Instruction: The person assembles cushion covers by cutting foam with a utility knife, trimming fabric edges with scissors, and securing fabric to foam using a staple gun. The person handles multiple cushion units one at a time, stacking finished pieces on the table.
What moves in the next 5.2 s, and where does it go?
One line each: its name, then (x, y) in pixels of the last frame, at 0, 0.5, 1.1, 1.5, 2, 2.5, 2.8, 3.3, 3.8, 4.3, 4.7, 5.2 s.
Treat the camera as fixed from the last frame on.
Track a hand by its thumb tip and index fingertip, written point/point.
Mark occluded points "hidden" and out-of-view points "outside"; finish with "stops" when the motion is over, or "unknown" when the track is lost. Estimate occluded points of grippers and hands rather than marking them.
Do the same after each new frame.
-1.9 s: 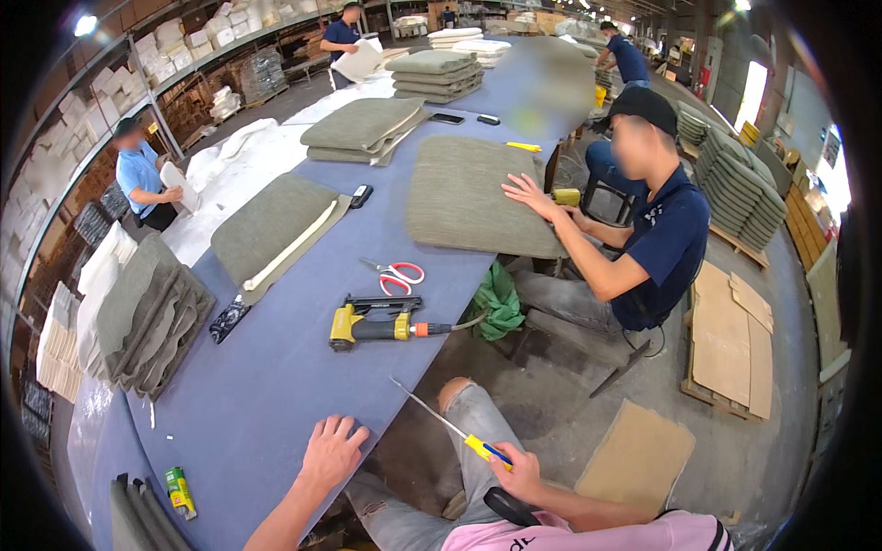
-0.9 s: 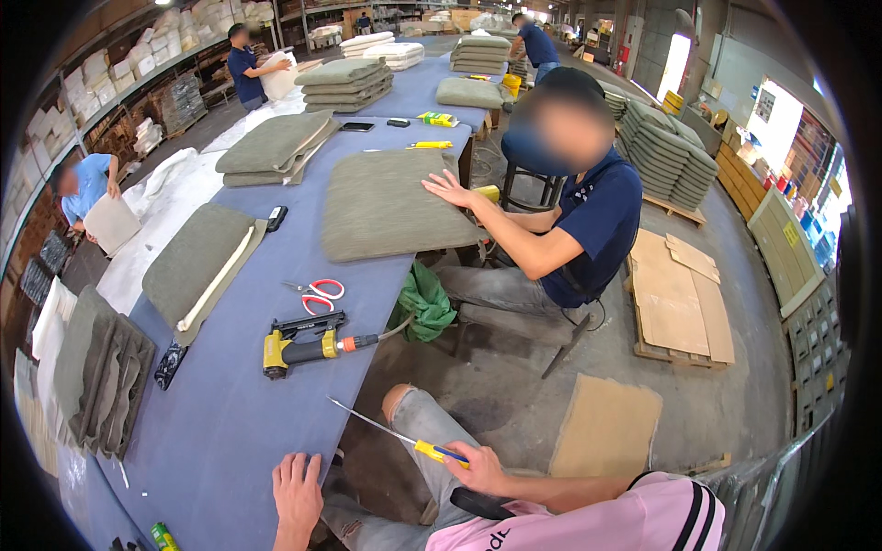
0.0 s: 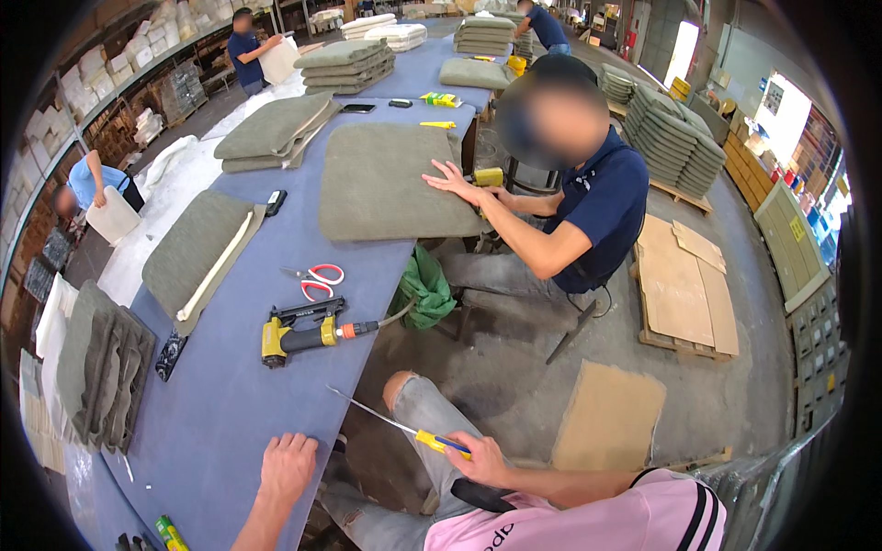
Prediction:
left hand: (311, 457)/(312, 450) (306, 453)/(304, 442) (304, 470)/(307, 453) (309, 473)/(308, 456) (312, 480)/(308, 456) (310, 457)/(308, 448) stops
right hand: (445, 451)/(447, 440) (462, 444)/(459, 437) (445, 452)/(446, 440) stops

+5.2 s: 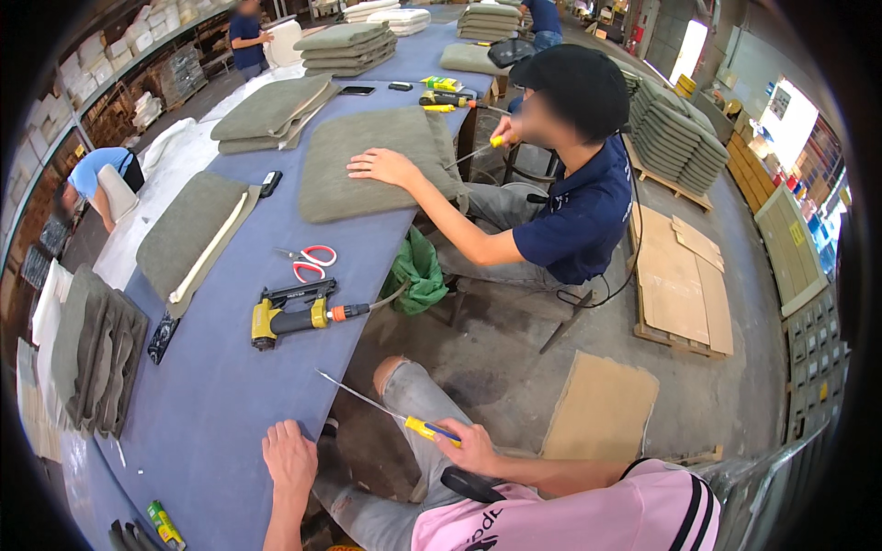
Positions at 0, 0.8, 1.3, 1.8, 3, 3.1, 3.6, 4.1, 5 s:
yellow and blue screwdriver: (393, 415) (393, 414) (394, 415) (397, 409) (317, 285) (298, 264) (308, 260) (301, 273) (301, 273)
gray-green fabric cushion: (194, 236) (194, 236) (194, 236) (194, 236) (194, 236) (194, 236) (194, 236) (194, 236) (202, 207)
left hand: (301, 440)/(296, 435) (303, 445)/(298, 439) (298, 437)/(296, 438) (302, 438)/(297, 435) (326, 487)/(305, 470) (307, 504)/(274, 490) (305, 492)/(276, 482) (204, 356)/(197, 357) (148, 273)/(155, 281)
right hand: (435, 438)/(437, 427) (435, 440)/(436, 429) (435, 438)/(436, 425) (451, 433)/(449, 426) (373, 298)/(369, 281) (355, 280)/(348, 259) (360, 255)/(357, 254) (349, 251)/(355, 260) (343, 252)/(351, 263)

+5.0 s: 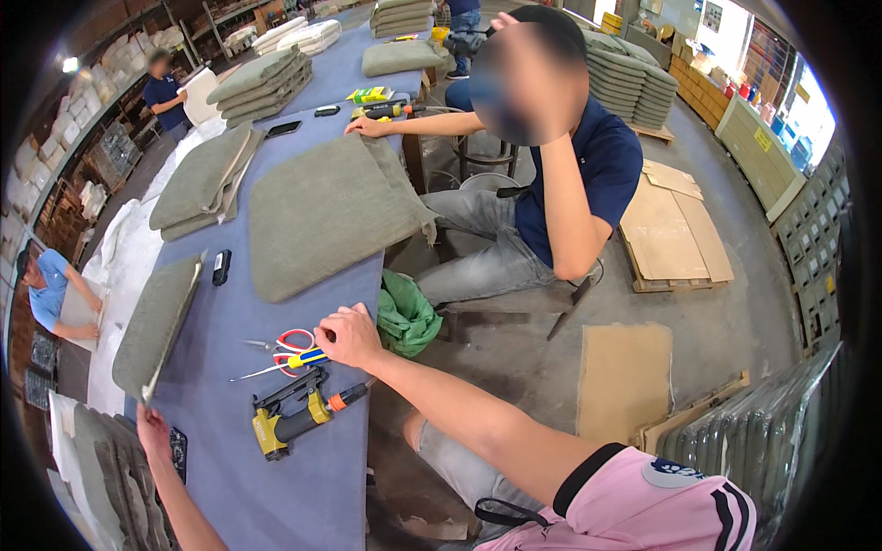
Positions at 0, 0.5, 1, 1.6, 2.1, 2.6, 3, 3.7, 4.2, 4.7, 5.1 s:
gray-green fabric cushion: (157, 325) hidden hidden hidden outside outside outside outside outside outside outside
right hand: (316, 330)/(327, 337) (313, 331)/(325, 337) (309, 339)/(318, 337) outside (414, 516)/(398, 521) (443, 310)/(441, 314) (426, 310)/(424, 308) (453, 320)/(450, 320) outside (318, 544)/(292, 527) outside/(355, 527)

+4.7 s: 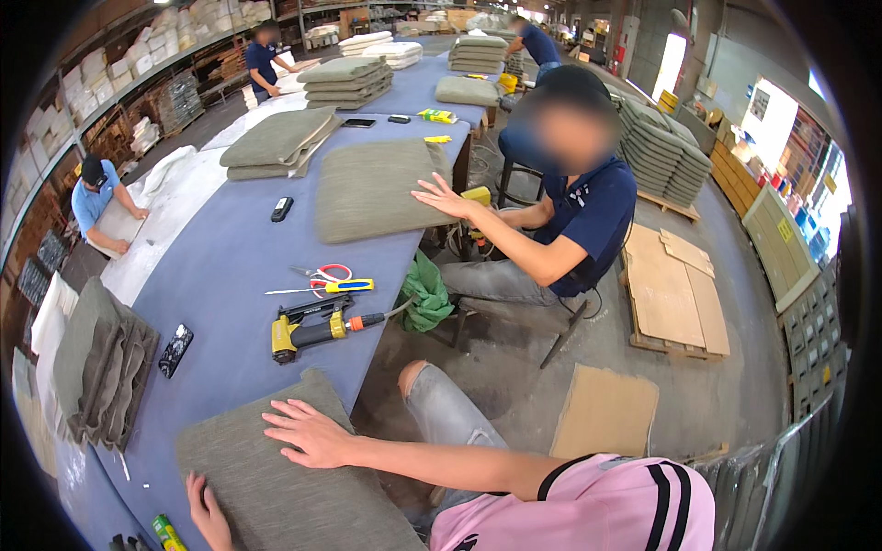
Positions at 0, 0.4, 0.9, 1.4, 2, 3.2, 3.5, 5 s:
gray-green fabric cushion: (283, 475) (280, 485) (302, 478) (265, 400) (223, 464) (253, 457) (255, 457) (279, 460)
left hand: (209, 494)/(202, 480) outside outside (423, 482)/(338, 472) (374, 531)/(238, 535) (255, 528)/(227, 524) outside outside
right hand: (288, 453)/(270, 430) (341, 481)/(330, 446) (361, 440)/(352, 437) (313, 359)/(289, 320) (267, 227)/(204, 128) (333, 450)/(317, 422) (331, 396)/(339, 379) (361, 324)/(359, 315)

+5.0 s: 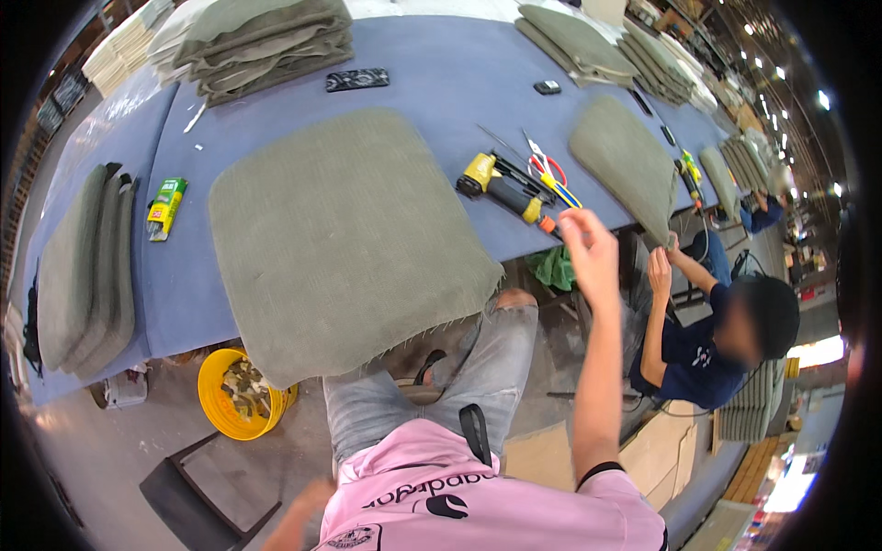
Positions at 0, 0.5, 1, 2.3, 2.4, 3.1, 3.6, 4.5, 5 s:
yellow and blue screwdriver: (535, 171) (531, 162) (537, 173) (342, 293) (336, 291) (325, 330) (339, 337) (354, 357) (349, 320)
left hand: (336, 475)/(332, 477) (308, 398)/(309, 405) (298, 369)/(294, 372) (287, 278)/(235, 253) (287, 278)/(233, 255) (247, 284)/(226, 264) (251, 272)/(225, 252) (250, 292)/(229, 265) (264, 279)/(237, 253)
right hand: (557, 226)/(558, 218) (537, 187)/(548, 171) (539, 190)/(551, 181) (409, 310)/(383, 278) (407, 304)/(378, 273) (345, 363)/(343, 367) (376, 374)/(367, 340) (384, 391)/(378, 351) (410, 358)/(392, 322)

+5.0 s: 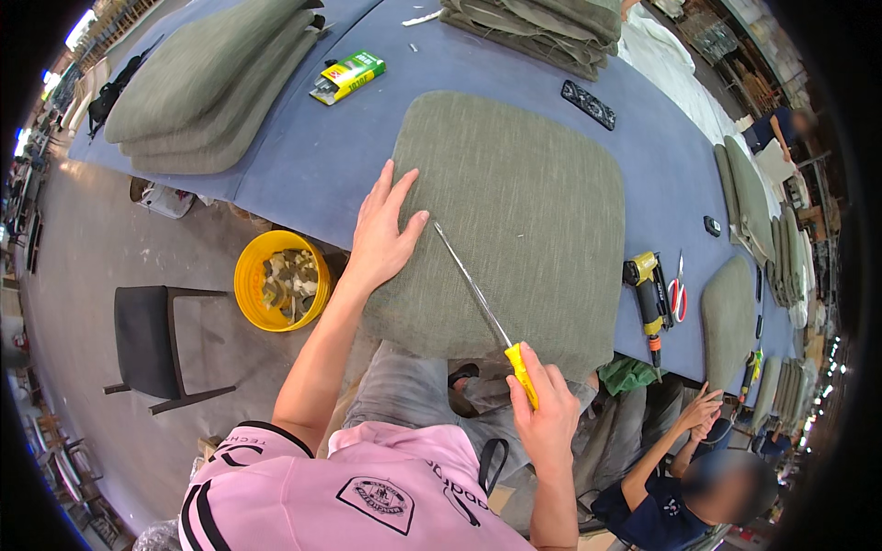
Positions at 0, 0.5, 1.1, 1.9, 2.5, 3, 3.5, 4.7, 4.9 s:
yellow and blue screwdriver: (492, 318) (487, 306) (458, 326) (540, 330) (582, 317) (548, 337) (547, 333) (525, 330) (527, 382)
right hand: (510, 382)/(524, 345) (507, 376)/(520, 337) (481, 368)/(465, 353) (547, 386)/(567, 356) (599, 371)/(612, 334) (571, 376)/(558, 362) (551, 389)/(572, 374) (535, 378)/(508, 380) (538, 417)/(528, 404)

